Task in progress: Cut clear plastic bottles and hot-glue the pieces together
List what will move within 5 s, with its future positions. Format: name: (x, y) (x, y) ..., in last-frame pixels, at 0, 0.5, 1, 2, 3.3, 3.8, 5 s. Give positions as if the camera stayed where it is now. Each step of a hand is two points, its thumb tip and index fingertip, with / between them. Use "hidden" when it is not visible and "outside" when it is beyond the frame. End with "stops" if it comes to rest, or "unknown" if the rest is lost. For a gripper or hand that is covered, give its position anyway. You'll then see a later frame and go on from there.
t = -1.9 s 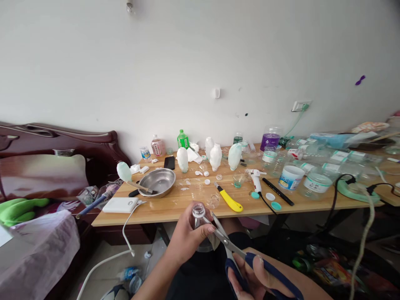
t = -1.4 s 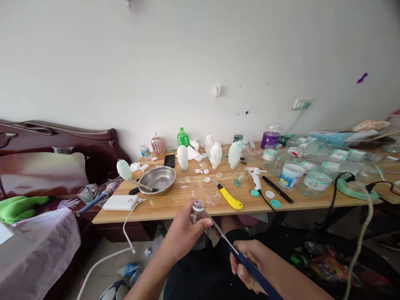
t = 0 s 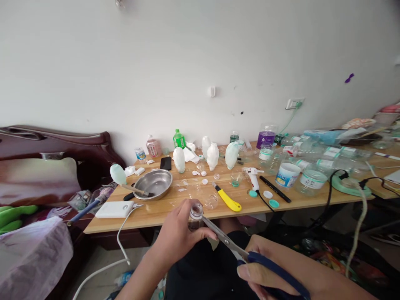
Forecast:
blue-handled scissors: (242, 255) (241, 262) (239, 269) (280, 213) (241, 224) (234, 215) (238, 223)
clear plastic bottle top: (196, 223) (198, 231) (199, 233) hidden (194, 235) (195, 243) (197, 239)
small white bottle neck ring: (196, 214) (197, 217) (199, 223) hidden (190, 216) (188, 222) (196, 218)
left hand: (214, 233)/(201, 215) (203, 219)/(207, 216) (214, 243)/(208, 217) unknown

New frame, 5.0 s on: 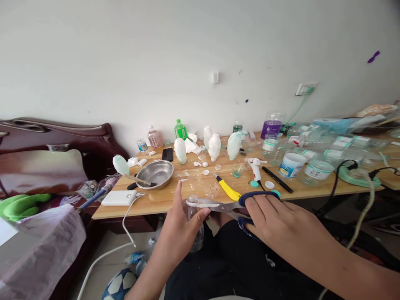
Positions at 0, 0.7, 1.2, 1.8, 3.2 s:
blue-handled scissors: (234, 209) (233, 208) (239, 205) (263, 192) (240, 189)
clear plastic bottle top: (194, 224) (192, 213) (194, 208) (189, 219) (205, 223)
left hand: (205, 207)/(181, 180) (201, 202)/(183, 184) (202, 202)/(196, 193) (186, 203)/(192, 196) (204, 228)/(209, 214)
right hand: (251, 210)/(254, 211) (256, 211)/(251, 213) (268, 205)/(262, 211) (268, 202)/(275, 204) (206, 227)/(199, 210)

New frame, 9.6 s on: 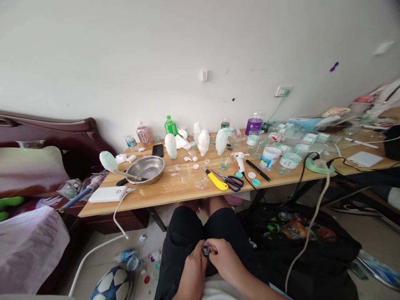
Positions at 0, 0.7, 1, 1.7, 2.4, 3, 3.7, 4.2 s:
clear plastic bottle top: (206, 253) (206, 253) (189, 237) (208, 253) (251, 194) (216, 188) (218, 191) (218, 192)
clear plastic bottle top: (179, 174) (179, 174) (179, 174) (179, 174) (179, 174) (196, 192) (203, 197) (203, 199)
small white bottle neck ring: (206, 250) (235, 235) hidden hidden hidden hidden hidden hidden
left hand: (204, 252)/(209, 243) (206, 244)/(205, 232) (180, 218)/(191, 214) unknown
right hand: (210, 253)/(205, 257) (235, 228)/(234, 232) (253, 247)/(251, 248) (217, 236)/(214, 236) (257, 183)/(253, 190) (227, 178)/(222, 179) (232, 177)/(227, 181) (229, 178)/(228, 184)

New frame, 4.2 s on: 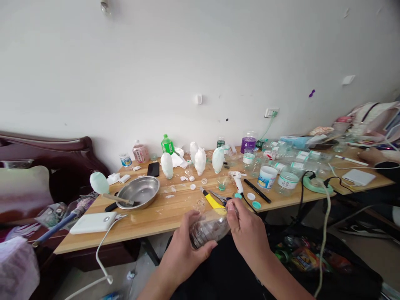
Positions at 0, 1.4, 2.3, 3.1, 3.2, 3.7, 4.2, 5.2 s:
clear plastic bottle top: (218, 223) (205, 215) (203, 217) (211, 219) (212, 220) (209, 226) stops
clear plastic bottle top: (201, 231) (182, 221) (178, 225) (184, 222) (184, 223) (186, 229) (187, 233) (186, 228)
left hand: (211, 243)/(201, 213) (182, 218)/(179, 208) (191, 230)/(178, 218) (184, 228)/(177, 212) (187, 229)/(179, 213) (189, 232)/(189, 218) (190, 232)/(189, 222) (195, 233)/(188, 216)
right hand: (229, 206)/(227, 212) (219, 203)/(208, 203) (213, 203)/(206, 211) (222, 205)/(216, 214) (222, 206)/(215, 216) (216, 207)/(215, 221) (214, 210)/(214, 225) (197, 239)/(189, 215)

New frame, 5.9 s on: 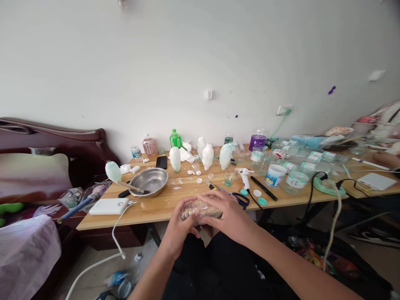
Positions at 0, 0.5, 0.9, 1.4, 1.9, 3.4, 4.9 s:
clear plastic bottle top: (213, 212) (209, 212) (207, 213) (206, 218) (208, 219) (215, 212) (216, 214)
left hand: (200, 211)/(196, 200) (196, 209)/(192, 201) (198, 217)/(192, 202) (193, 213)/(193, 205) (196, 209)/(196, 208) (201, 205)/(198, 206) (204, 212)/(201, 204)
right hand: (201, 218)/(198, 197) (204, 227)/(196, 198) (200, 226)/(195, 198) (197, 230)/(192, 200) (200, 232)/(196, 201) (202, 228)/(204, 196) (206, 223)/(203, 200)

